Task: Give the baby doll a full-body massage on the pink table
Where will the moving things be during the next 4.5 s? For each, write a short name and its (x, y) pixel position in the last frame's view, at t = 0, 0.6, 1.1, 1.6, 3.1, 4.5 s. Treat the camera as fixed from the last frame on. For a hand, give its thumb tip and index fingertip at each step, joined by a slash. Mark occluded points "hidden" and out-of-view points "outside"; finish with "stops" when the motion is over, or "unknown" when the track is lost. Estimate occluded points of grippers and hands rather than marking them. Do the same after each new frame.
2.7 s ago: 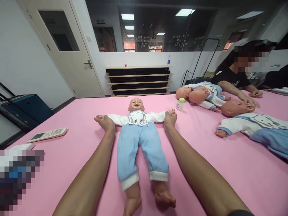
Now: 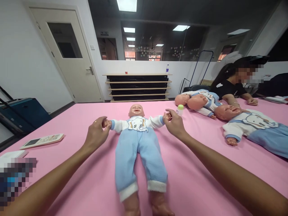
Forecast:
left hand: (110, 124)/(109, 117) (124, 114)/(123, 115) (121, 108)/(119, 107) (113, 141)/(111, 140) (127, 114)/(126, 115) (111, 142)/(110, 141)
right hand: (165, 117)/(166, 110) (150, 114)/(149, 113) (155, 109)/(156, 108) (164, 132)/(163, 130) (150, 114)/(151, 114) (166, 138)/(166, 137)

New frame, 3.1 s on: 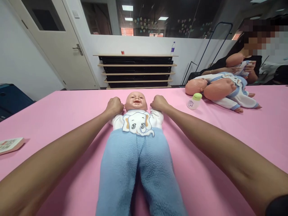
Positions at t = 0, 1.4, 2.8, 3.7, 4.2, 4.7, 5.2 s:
baby doll in blue and white elephant outfit: (138, 144) (137, 143) (137, 144) (136, 141) (137, 138) (136, 140) (137, 155)
left hand: (122, 106)/(121, 107) (93, 158)/(93, 154) (104, 102)/(100, 94) (91, 155)/(95, 148) (85, 123)/(83, 117) (87, 127)/(82, 117) outside
right hand: (153, 106)/(155, 106) (182, 149)/(181, 146) (169, 98)/(170, 98) (182, 147)/(180, 141) (190, 119)/(189, 115) (189, 119)/(193, 114) unknown

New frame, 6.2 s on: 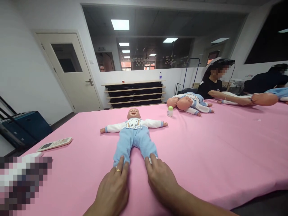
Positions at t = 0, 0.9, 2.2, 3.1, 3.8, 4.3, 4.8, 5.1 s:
small lotion bottle with green cap: (170, 112) (170, 112) (169, 111) (178, 125) (181, 129) stops
left hand: (118, 183)/(127, 163) (120, 173)/(123, 160) (160, 110)/(162, 112) (158, 115)/(162, 119) (169, 119)/(175, 124) (156, 115)/(165, 112) (138, 125)/(142, 119) (137, 120)/(140, 117)
right hand: (155, 170)/(147, 160) (156, 166)/(151, 161) (169, 111)/(174, 104) (178, 125)/(178, 118) (185, 134)/(179, 121) (156, 125)/(157, 107) (138, 131)/(140, 121) (140, 115)/(139, 113)

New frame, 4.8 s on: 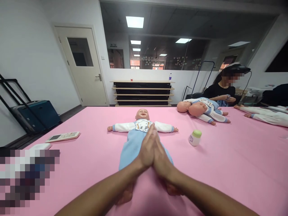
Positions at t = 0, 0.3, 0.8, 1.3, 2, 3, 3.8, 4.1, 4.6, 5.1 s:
left hand: (154, 131)/(157, 124) (151, 124)/(154, 120) (143, 123)/(148, 123) (145, 124)/(148, 121) unknown
right hand: (153, 137)/(154, 125) (152, 118)/(151, 115) (140, 129)/(136, 127) (144, 125)/(142, 122) (143, 126)/(140, 123) (147, 125)/(144, 124) (141, 130)/(136, 128) (143, 127)/(141, 122) (148, 126)/(147, 124) (142, 130)/(137, 127)

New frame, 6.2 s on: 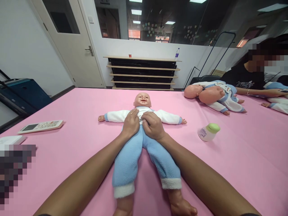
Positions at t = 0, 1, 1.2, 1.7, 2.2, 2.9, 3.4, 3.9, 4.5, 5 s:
left hand: (138, 116)/(141, 110) (146, 121)/(152, 116) (144, 118)/(148, 112) (134, 116)/(136, 109) (142, 119)/(147, 114) (135, 115)/(133, 111) (126, 115)/(124, 114) (110, 113)/(108, 114) (129, 151)/(131, 133) (127, 206)/(117, 204)
right hand: (145, 121)/(140, 119) (155, 114)/(154, 109) (150, 116)/(146, 110) (142, 122)/(135, 119) (145, 116)/(143, 111) (153, 113)/(154, 114) (162, 118)/(164, 116) (173, 116)/(176, 115) (180, 117)/(178, 114) (175, 123)/(176, 113)

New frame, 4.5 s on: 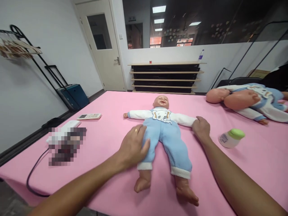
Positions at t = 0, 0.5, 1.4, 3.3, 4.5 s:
left hand: (148, 139)/(150, 126) (144, 180)/(137, 177) (129, 171)/(127, 162) (127, 167)/(129, 164) (152, 151)/(155, 152)
right hand: (197, 121)/(197, 118) (192, 126)/(194, 117) (196, 123)/(199, 117) (196, 113)/(198, 112) (169, 101)/(171, 105)

